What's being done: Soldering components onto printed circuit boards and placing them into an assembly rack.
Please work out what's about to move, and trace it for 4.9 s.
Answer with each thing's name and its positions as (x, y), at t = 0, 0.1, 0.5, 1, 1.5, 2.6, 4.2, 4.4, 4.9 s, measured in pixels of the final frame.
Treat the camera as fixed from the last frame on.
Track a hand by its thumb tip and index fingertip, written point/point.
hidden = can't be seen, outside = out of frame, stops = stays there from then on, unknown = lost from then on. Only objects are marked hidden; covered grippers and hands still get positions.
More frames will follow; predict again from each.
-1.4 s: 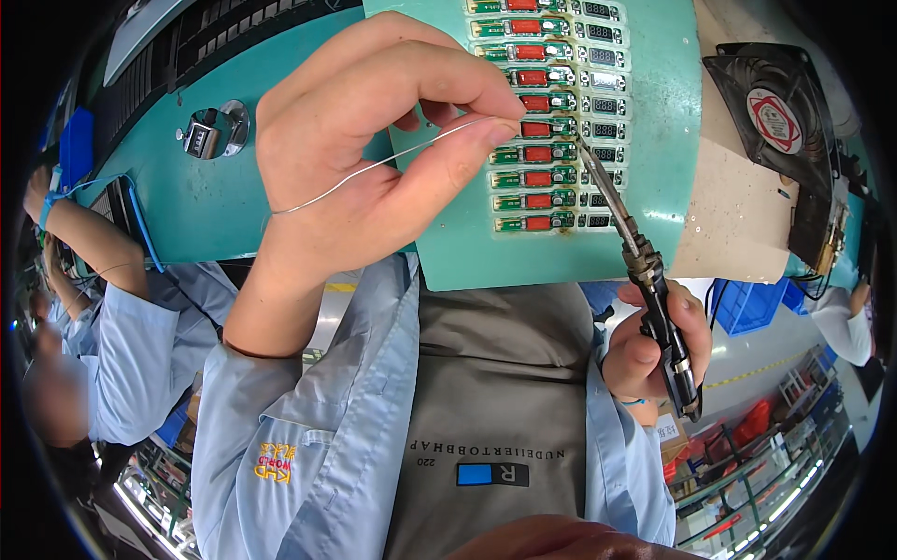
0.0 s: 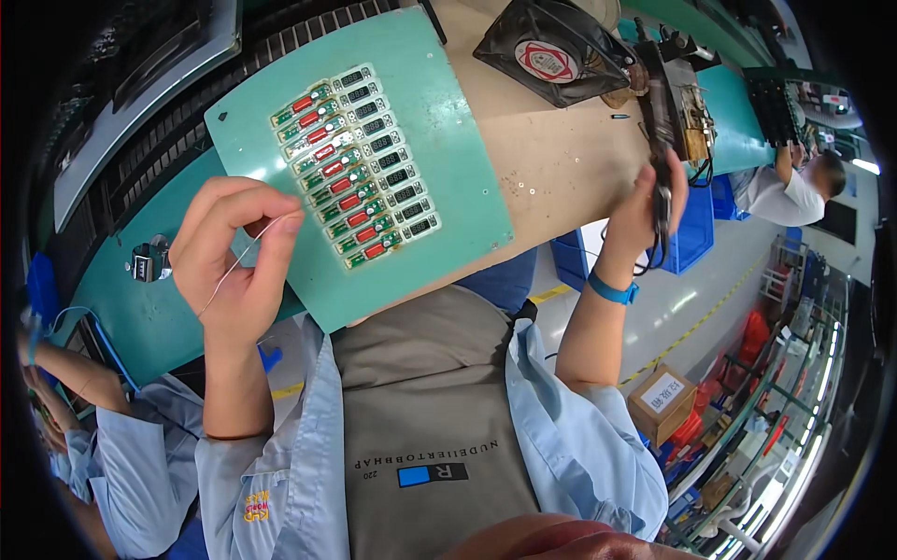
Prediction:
black-handled soldering iron: (659, 154) (652, 151) (693, 203) (644, 239) (470, 252) (450, 246) (452, 246) (452, 245) (468, 245)
thin silver solder wire: (241, 256) (236, 261) (237, 254) (223, 264) (241, 256) (263, 248) stops
left hand: (288, 221)/(288, 210) (283, 222)/(282, 212) (281, 220)/(280, 210) (274, 218)/(270, 207) (288, 208)/(283, 188) (310, 202)/(304, 181) (313, 200)/(308, 183) unknown
right hand: (648, 171)/(669, 154) (639, 162)/(658, 144) (690, 236)/(697, 209) (672, 316)/(678, 262) (472, 319)/(492, 273) (449, 318)/(470, 264) (450, 310)/(474, 263) (451, 308)/(476, 262) (462, 318)/(487, 265)

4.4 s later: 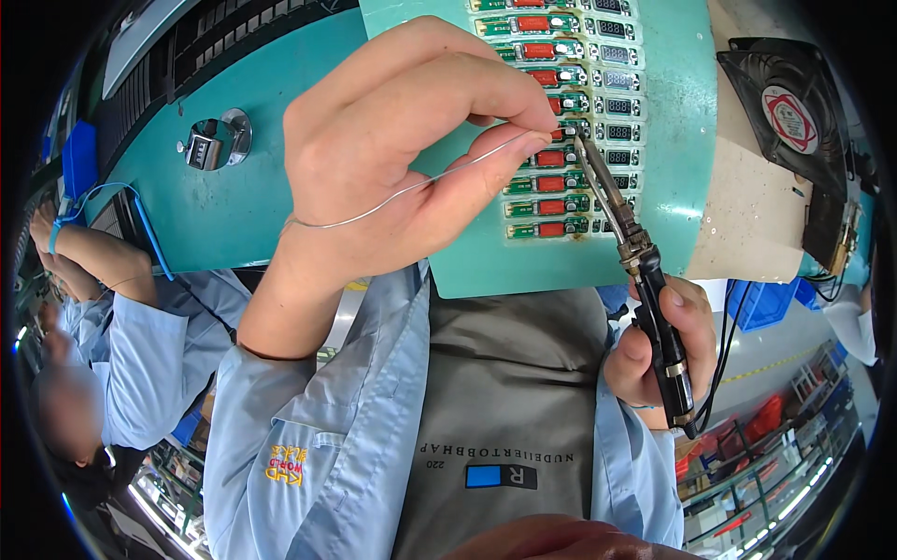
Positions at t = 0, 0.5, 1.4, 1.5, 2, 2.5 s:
black-handled soldering iron: (641, 263) (655, 272) (642, 281) stops
thin silver solder wire: (422, 179) (425, 176) (436, 204) (438, 205) (451, 204) (442, 196)
right hand: (611, 333)/(658, 296) (614, 346)/(667, 306) (621, 354)/(663, 311) (618, 354)/(659, 311) (615, 358)/(656, 310) (618, 371)/(666, 316)

